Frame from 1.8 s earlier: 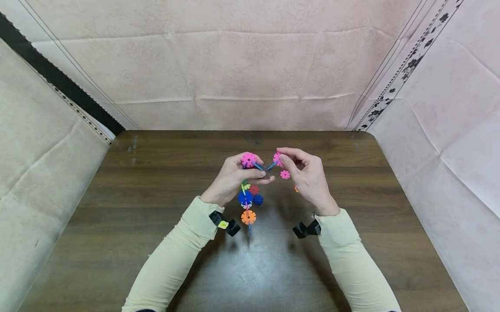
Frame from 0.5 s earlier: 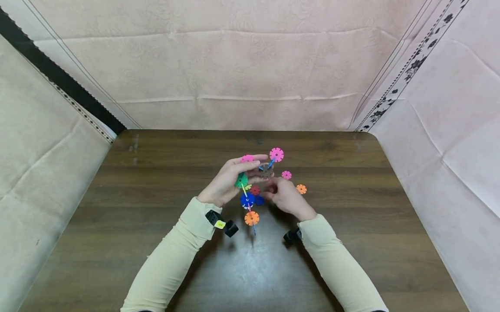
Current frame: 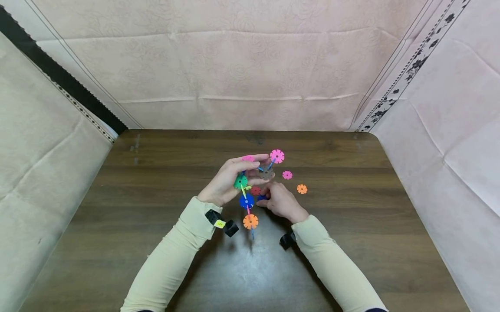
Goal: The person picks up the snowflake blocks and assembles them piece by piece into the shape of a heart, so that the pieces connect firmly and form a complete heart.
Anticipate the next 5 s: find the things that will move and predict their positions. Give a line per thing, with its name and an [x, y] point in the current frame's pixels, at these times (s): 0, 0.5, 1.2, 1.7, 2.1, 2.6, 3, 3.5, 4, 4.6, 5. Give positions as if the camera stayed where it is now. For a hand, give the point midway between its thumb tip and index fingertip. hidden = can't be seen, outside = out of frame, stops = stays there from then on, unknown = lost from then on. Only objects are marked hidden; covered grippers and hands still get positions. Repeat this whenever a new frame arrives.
multicolored snowflake block chain: [248, 159] [246, 159] [246, 159] [249, 173] [250, 175] [249, 173] [246, 171] [242, 173] stops
dark blue snowflake block: [262, 198] [272, 184] [285, 163] [285, 164] [285, 167] [283, 162] [281, 161] [278, 161] stops
right hand: [257, 200] [268, 188] [284, 165] [282, 168] [282, 169] [282, 169] [276, 175] [253, 190] [252, 188] [253, 188] [260, 190]

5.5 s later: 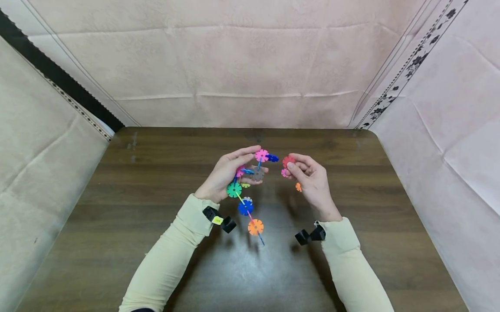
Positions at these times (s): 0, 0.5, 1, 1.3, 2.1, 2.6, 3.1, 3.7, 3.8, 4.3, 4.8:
multicolored snowflake block chain: [240, 172] [241, 176] [243, 177] [244, 179] [244, 178] [238, 177] [236, 177] [235, 179] stops
dark blue snowflake block: [273, 159] [275, 161] [275, 162] [275, 162] [273, 161] [266, 156] [262, 156] stops
red snowflake block: [288, 162] [287, 162] [286, 164] [284, 165] [284, 163] [276, 158] [272, 157] [270, 156] [269, 156] [267, 156] [271, 158]
white snowflake block: [247, 200] [247, 200] [247, 200] [247, 200] [247, 200] [247, 200] [247, 201] [254, 199] [256, 197] [278, 172] [286, 160]
left hand: [256, 152] [257, 155] [260, 155] [261, 157] [263, 158] [255, 157] [251, 161] [252, 158] [252, 158] [252, 159] [255, 157]
right hand: [286, 161] [284, 160] [284, 163] [283, 164] [282, 163] [263, 181] [242, 197] [250, 199] [252, 196] [276, 169] [287, 159]

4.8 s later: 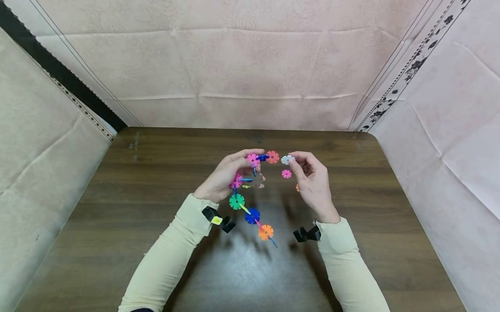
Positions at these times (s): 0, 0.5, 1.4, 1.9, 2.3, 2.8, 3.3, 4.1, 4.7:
multicolored snowflake block chain: [237, 181] [239, 183] [239, 184] [240, 186] [240, 187] [240, 187] [240, 189] [237, 192] [235, 193]
white snowflake block: [287, 159] [288, 160] [284, 162] [281, 163] [284, 162] [284, 163] [282, 165] [278, 165] [273, 163]
right hand: [288, 159] [288, 159] [282, 162] [279, 164] [280, 164] [279, 165] [277, 167] [298, 184] [297, 185]

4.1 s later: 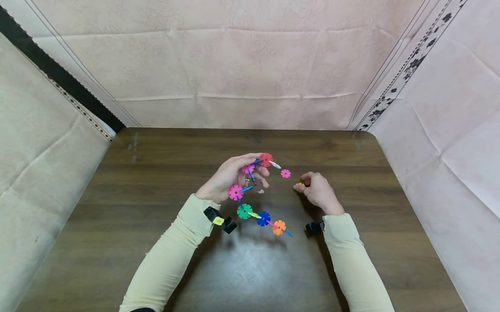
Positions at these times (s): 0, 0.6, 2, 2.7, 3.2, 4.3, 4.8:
dark blue snowflake block: [257, 162] [253, 162] [254, 165] [255, 168] [251, 166] [248, 164] [247, 164]
white snowflake block: [276, 165] [271, 163] [272, 164] [271, 166] [268, 163] [265, 161] [264, 161]
orange snowflake block: [302, 184] [302, 183] [281, 170] [281, 170] [278, 167] [275, 163] [274, 163]
right hand: [297, 184] [296, 185] [281, 168] [281, 168] [282, 169] [284, 177] [285, 174]

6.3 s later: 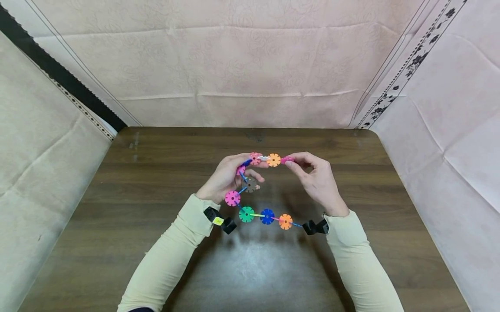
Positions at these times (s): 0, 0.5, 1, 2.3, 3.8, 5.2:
multicolored snowflake block chain: [232, 198] [233, 199] [231, 200] [202, 168] [193, 174] [195, 176]
dark blue snowflake block: [247, 163] [249, 164] [248, 165] [236, 137] [215, 141] [218, 141]
red snowflake block: [255, 159] [257, 159] [255, 160] [245, 137] [223, 141] [225, 140]
white snowflake block: [263, 159] [266, 159] [264, 161] [253, 146] [232, 145] [234, 145]
orange snowflake block: [273, 159] [275, 161] [274, 163] [257, 155] [241, 153] [244, 152]
pink snowflake block: [286, 159] [287, 161] [285, 163] [264, 162] [247, 158] [251, 157]
lime green snowflake block: [247, 180] [247, 180] [247, 180] [247, 180] [249, 182] [260, 164]
left hand: [256, 157] [257, 157] [257, 159] [253, 152] [239, 148] [241, 147]
right hand: [284, 163] [283, 164] [280, 166] [261, 164] [245, 185] [262, 163]

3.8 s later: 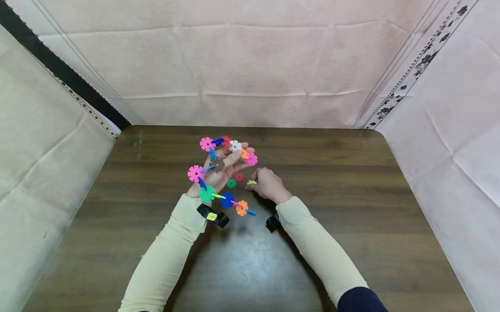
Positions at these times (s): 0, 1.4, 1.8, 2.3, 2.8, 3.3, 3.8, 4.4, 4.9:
multicolored snowflake block chain: [196, 174] [197, 176] [200, 179] [205, 181] [208, 190] [202, 202] [193, 200] stops
dark blue snowflake block: [218, 141] [221, 142] [223, 144] [224, 144] [223, 150] [207, 159] [194, 158] stops
red snowflake block: [226, 141] [228, 141] [230, 142] [231, 144] [230, 144] [214, 153] [201, 151] stops
white snowflake block: [235, 146] [237, 146] [240, 148] [241, 149] [241, 149] [225, 155] [212, 152] stops
orange snowflake block: [245, 153] [248, 153] [249, 155] [249, 155] [249, 154] [235, 157] [223, 153] stops
pink snowflake block: [251, 159] [255, 157] [257, 159] [258, 159] [259, 158] [245, 158] [234, 153] stops
lime green snowflake block: [252, 182] [263, 165] [265, 166] [264, 165] [264, 164] [253, 163] [244, 158] stops
left hand: [243, 149] [245, 148] [247, 150] [248, 151] [254, 156] [253, 161] [242, 154] stops
right hand: [248, 185] [265, 164] [265, 164] [264, 164] [265, 162] [259, 165] [252, 173] [234, 174] [244, 178]

